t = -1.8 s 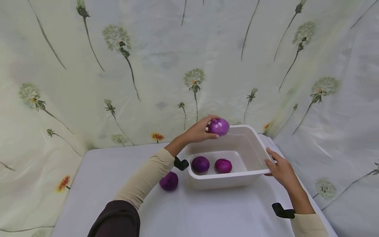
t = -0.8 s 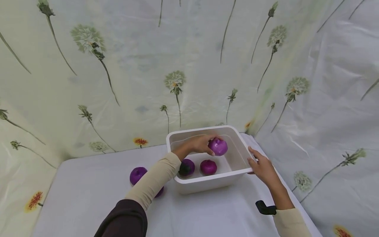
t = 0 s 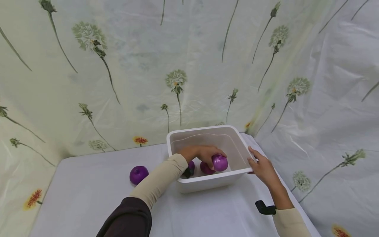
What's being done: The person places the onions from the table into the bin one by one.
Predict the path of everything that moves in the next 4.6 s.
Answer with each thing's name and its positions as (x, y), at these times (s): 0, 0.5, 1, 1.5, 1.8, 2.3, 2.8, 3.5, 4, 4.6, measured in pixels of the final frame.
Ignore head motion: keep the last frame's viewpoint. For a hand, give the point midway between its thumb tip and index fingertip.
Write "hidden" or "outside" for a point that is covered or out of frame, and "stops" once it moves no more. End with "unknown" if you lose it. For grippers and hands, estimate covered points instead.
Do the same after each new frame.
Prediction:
light purple onion: (219, 163) (220, 167) (216, 170) (214, 170) (212, 172) stops
left hand: (226, 161) (227, 166) (222, 170) (220, 171) (219, 170) (225, 165) (211, 136) (149, 156) (146, 166) (147, 169)

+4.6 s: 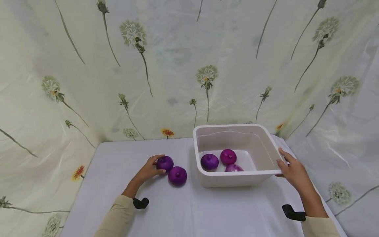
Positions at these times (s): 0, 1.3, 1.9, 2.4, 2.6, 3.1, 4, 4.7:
dark purple onion: (165, 163) (162, 158) (168, 146) (189, 133) (201, 131) (225, 127) (247, 143) (251, 151)
left hand: (173, 161) (172, 156) (176, 144) (197, 132) (208, 130) (234, 127) (255, 143) (259, 152)

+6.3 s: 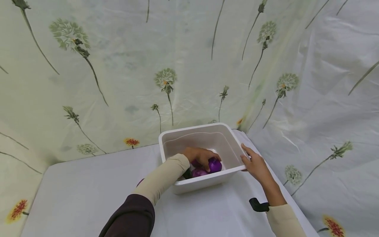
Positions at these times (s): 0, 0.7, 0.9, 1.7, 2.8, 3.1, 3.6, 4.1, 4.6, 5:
dark purple onion: (145, 189) (145, 189) (145, 189) (145, 189) (145, 189) (145, 189) (147, 188) (142, 174) (143, 157) (160, 144)
left hand: (221, 164) (221, 166) (220, 166) (224, 148) (164, 152) (161, 179) (160, 182) (154, 169) (155, 153) (170, 141)

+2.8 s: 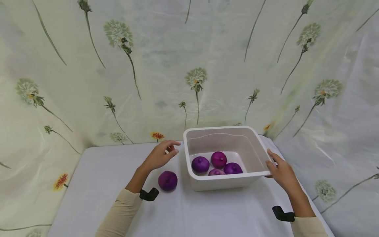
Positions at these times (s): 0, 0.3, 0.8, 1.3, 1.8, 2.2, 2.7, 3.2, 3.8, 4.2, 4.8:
dark purple onion: (168, 181) (168, 181) (169, 180) (167, 167) (169, 151) (187, 140) (207, 137) (220, 136) (228, 152) (226, 158) (226, 163)
left hand: (188, 148) (183, 174) (182, 177) (177, 164) (180, 148) (196, 139) (215, 135) (229, 134) (236, 151) (233, 156) (233, 161)

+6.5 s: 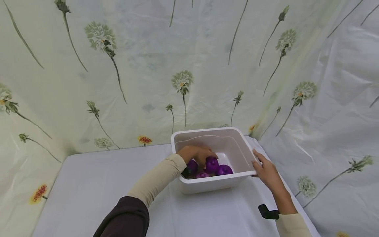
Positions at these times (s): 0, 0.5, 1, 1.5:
left hand: (218, 162) (217, 160) (220, 157) (211, 141)

